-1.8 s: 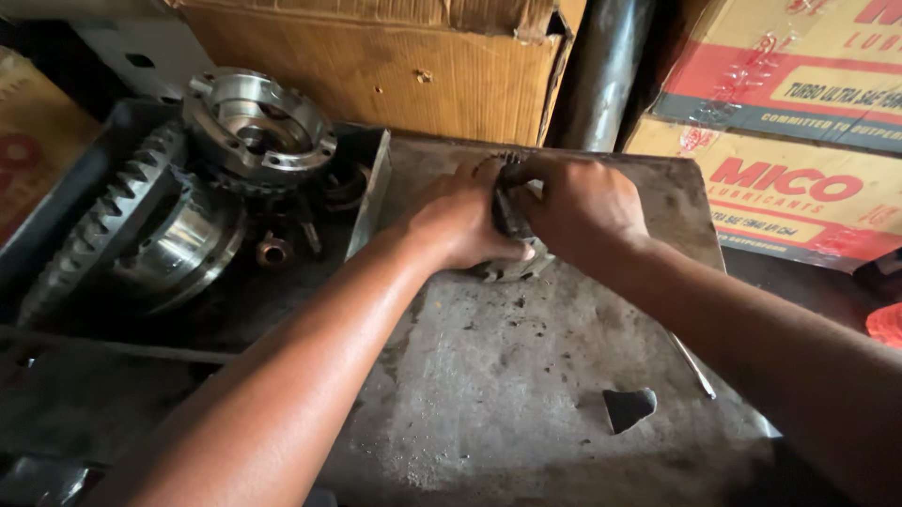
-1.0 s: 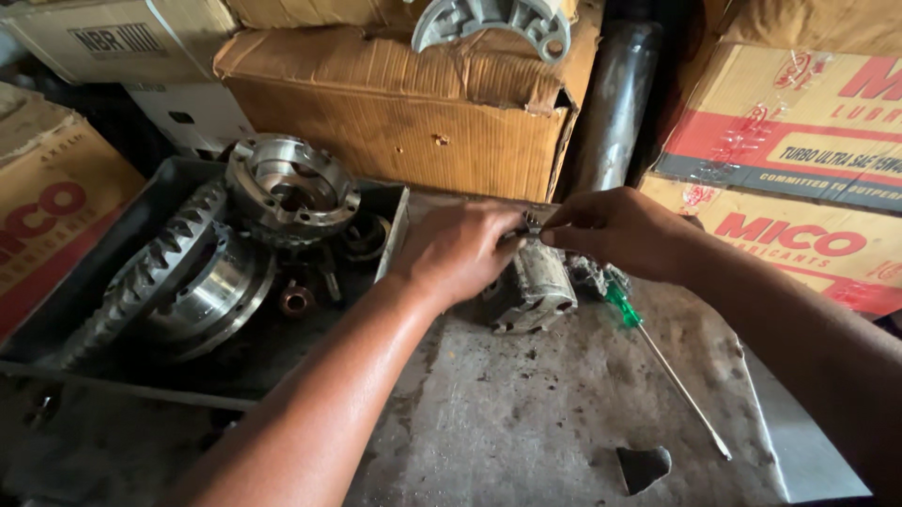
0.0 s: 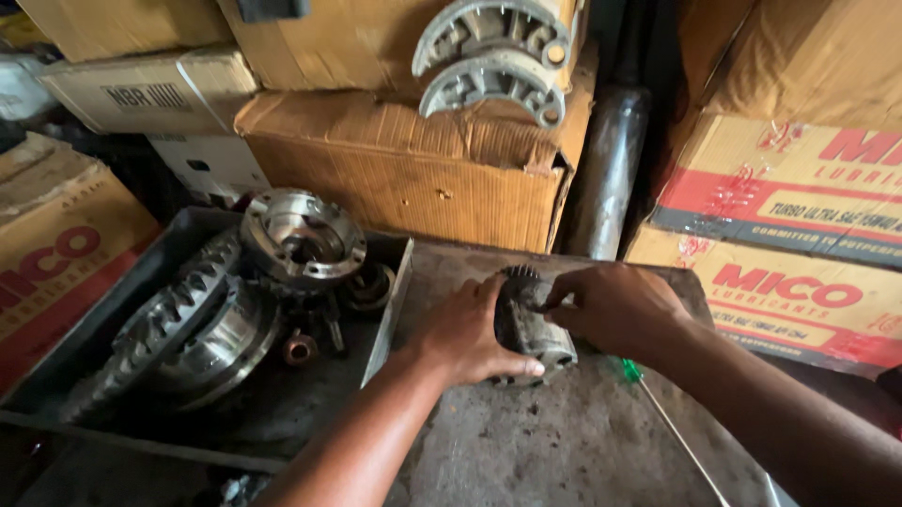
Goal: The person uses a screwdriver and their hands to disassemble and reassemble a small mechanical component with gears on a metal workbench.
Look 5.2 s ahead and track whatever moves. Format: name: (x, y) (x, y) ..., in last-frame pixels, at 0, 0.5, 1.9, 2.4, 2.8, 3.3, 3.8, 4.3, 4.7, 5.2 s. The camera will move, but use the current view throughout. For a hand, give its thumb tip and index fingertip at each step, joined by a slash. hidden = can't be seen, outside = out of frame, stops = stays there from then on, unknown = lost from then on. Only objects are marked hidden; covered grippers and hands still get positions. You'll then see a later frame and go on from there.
small dark folded sandpaper piece: (540, 310) (543, 304) (551, 299) (555, 332) (530, 319) (519, 294) (521, 306) (520, 297) stops
left hand: (534, 376)/(493, 269) (544, 369)/(493, 265) (539, 361)/(505, 265) (539, 385)/(504, 273) (541, 383)/(496, 273) (531, 377)/(492, 279) (530, 377)/(500, 270) (509, 358)/(501, 276) (486, 336)/(502, 281) (486, 329)/(506, 280)
right hand: (553, 320)/(557, 308) (554, 312)/(558, 302) (564, 299)/(563, 291) (563, 341)/(566, 319) (538, 322)/(550, 317) (522, 306)/(539, 301) (531, 311)/(547, 314) (531, 302)/(540, 292) (535, 305)/(547, 302) (528, 308)/(538, 302)

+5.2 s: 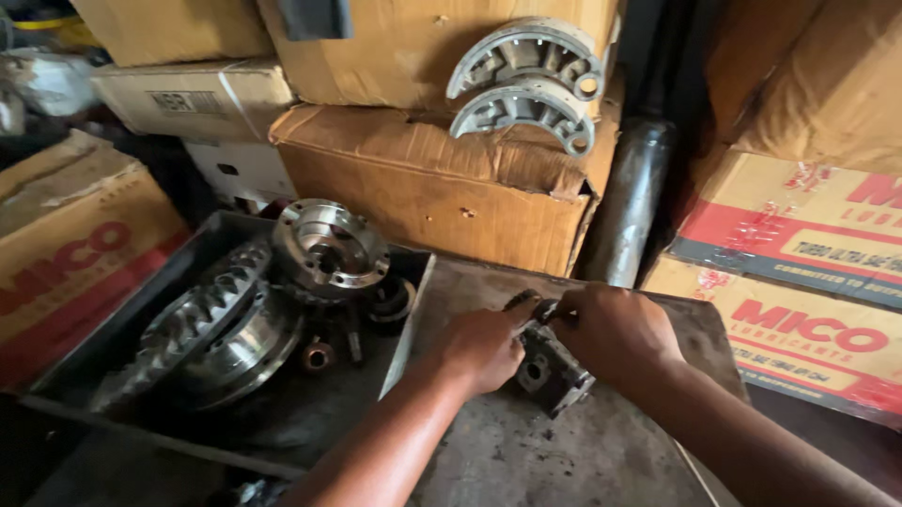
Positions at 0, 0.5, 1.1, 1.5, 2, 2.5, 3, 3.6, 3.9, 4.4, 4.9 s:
small dark folded sandpaper piece: (544, 313) (557, 328) (545, 310) (546, 314) (540, 313) (545, 314) stops
left hand: (511, 343)/(532, 295) (515, 343)/(529, 297) (512, 343)/(528, 295) (517, 345)/(530, 296) (502, 347)/(522, 303) (519, 346)/(531, 299) (519, 347)/(529, 301) (590, 399)/(532, 298) (590, 396)/(526, 297) (585, 397)/(528, 298) (531, 335)/(536, 299)

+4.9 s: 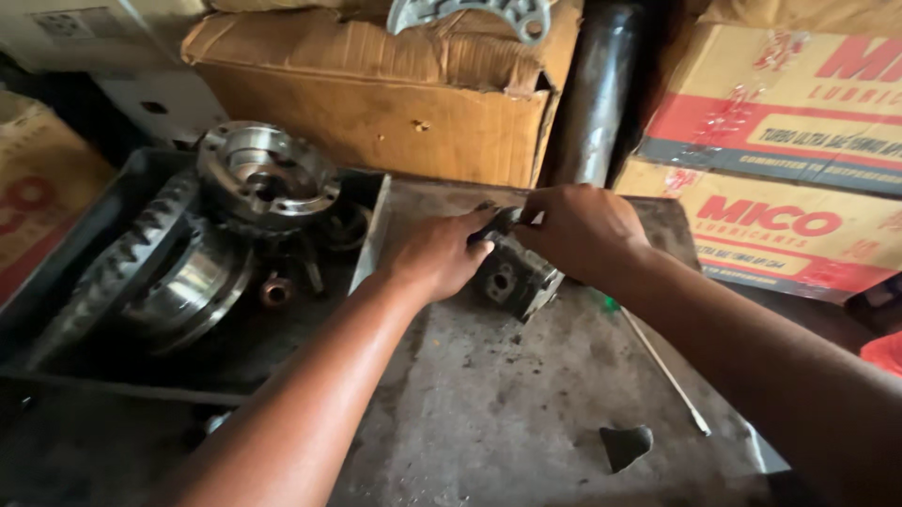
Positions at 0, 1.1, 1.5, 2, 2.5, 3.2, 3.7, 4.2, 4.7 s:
small dark folded sandpaper piece: (507, 221) (522, 218) (516, 219) (509, 227) (509, 232) (516, 217) (523, 220) (559, 213) (558, 207)
left hand: (489, 246)/(493, 210) (483, 242)/(489, 227) (483, 251)/(491, 219) (482, 245)/(491, 217) (485, 242)/(490, 219) (484, 237)/(490, 222) (485, 237)/(489, 219) (496, 254)/(502, 220) (492, 270)/(490, 250)
right hand: (514, 234)/(528, 226) (539, 221)/(532, 214) (540, 221)/(536, 214) (517, 235)/(514, 224) (514, 247)/(522, 227) (531, 219)/(528, 210) (533, 220)/(541, 211) (569, 206)/(578, 199) (571, 204)/(585, 200)

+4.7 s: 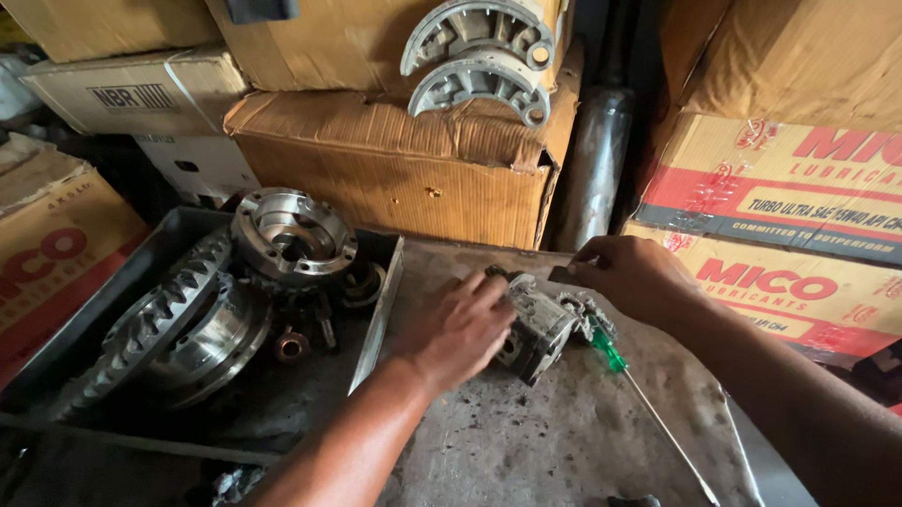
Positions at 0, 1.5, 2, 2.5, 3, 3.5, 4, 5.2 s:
small dark folded sandpaper piece: (564, 275) (550, 287) (543, 318) (533, 312) (519, 296) (510, 324) (536, 333) hidden
left hand: (503, 335)/(500, 315) (486, 333)/(462, 279) (501, 340)/(492, 265) (493, 325)/(491, 271) (496, 325)/(496, 281) (526, 375)/(500, 272) (514, 380)/(491, 274) (511, 374)/(493, 275)
right hand: (576, 272)/(589, 268) (556, 296)/(559, 278) (555, 324)/(554, 310) (542, 322)/(541, 311) (523, 306)/(531, 296) (517, 331)/(504, 311) (554, 338)/(553, 317) (512, 351)/(507, 330)

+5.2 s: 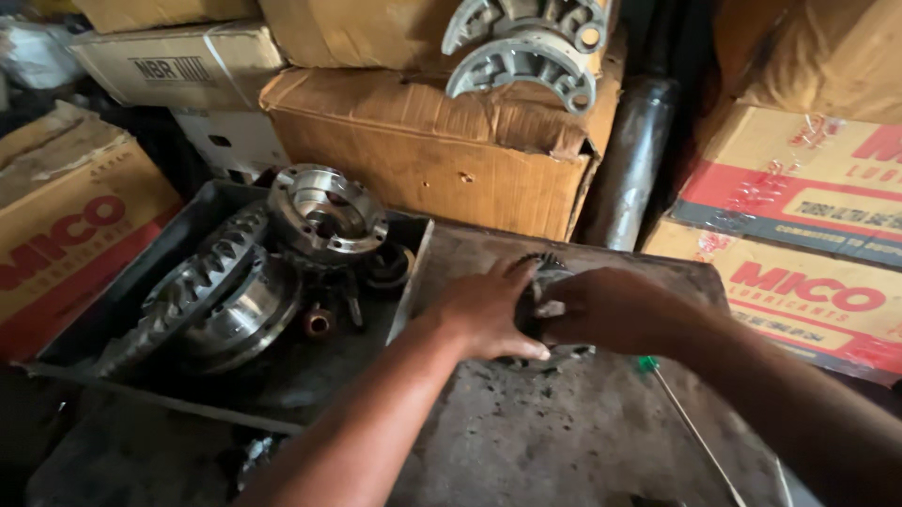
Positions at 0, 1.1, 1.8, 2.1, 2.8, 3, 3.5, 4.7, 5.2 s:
small dark folded sandpaper piece: hidden (549, 328) (559, 326) (555, 325) (543, 327) (550, 328) (546, 329) (567, 311) (574, 313)
right hand: (543, 336)/(537, 314) (562, 338)/(559, 318) (569, 335)/(564, 316) (563, 336)/(563, 317) (557, 336)/(557, 321) (560, 335)/(556, 318) (554, 338)/(544, 313) (573, 319)/(563, 308) (581, 324)/(571, 309)

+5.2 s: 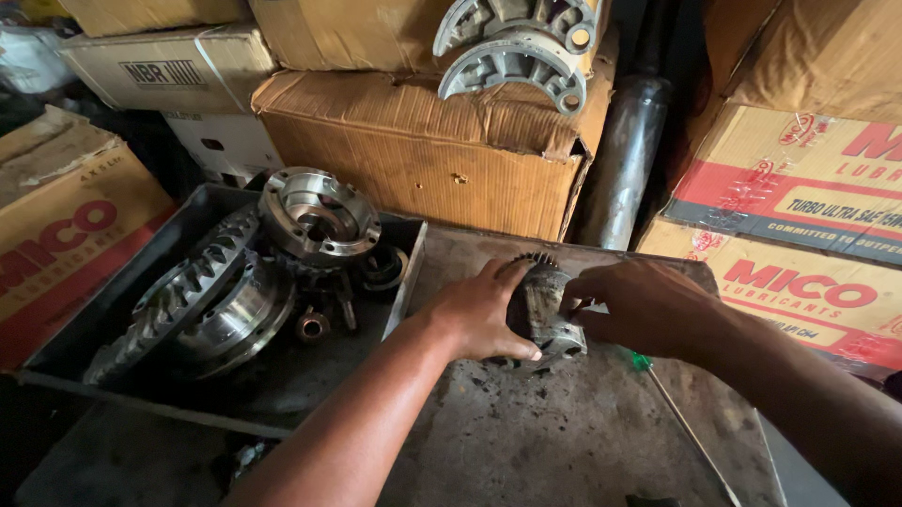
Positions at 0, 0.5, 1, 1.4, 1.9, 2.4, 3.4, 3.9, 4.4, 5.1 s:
small dark folded sandpaper piece: (567, 314) (578, 317) (571, 310) (561, 312) (564, 311) (560, 310) (568, 309) (552, 286) (556, 293) (563, 303)
right hand: (573, 324)/(564, 310) (586, 325)/(575, 317) (575, 326)/(573, 316) (565, 326)/(558, 313) (565, 326)/(562, 308) (571, 324)/(561, 309) (575, 326)/(568, 313) (561, 298)/(561, 292) (557, 307)/(540, 295) (578, 308)/(583, 316)

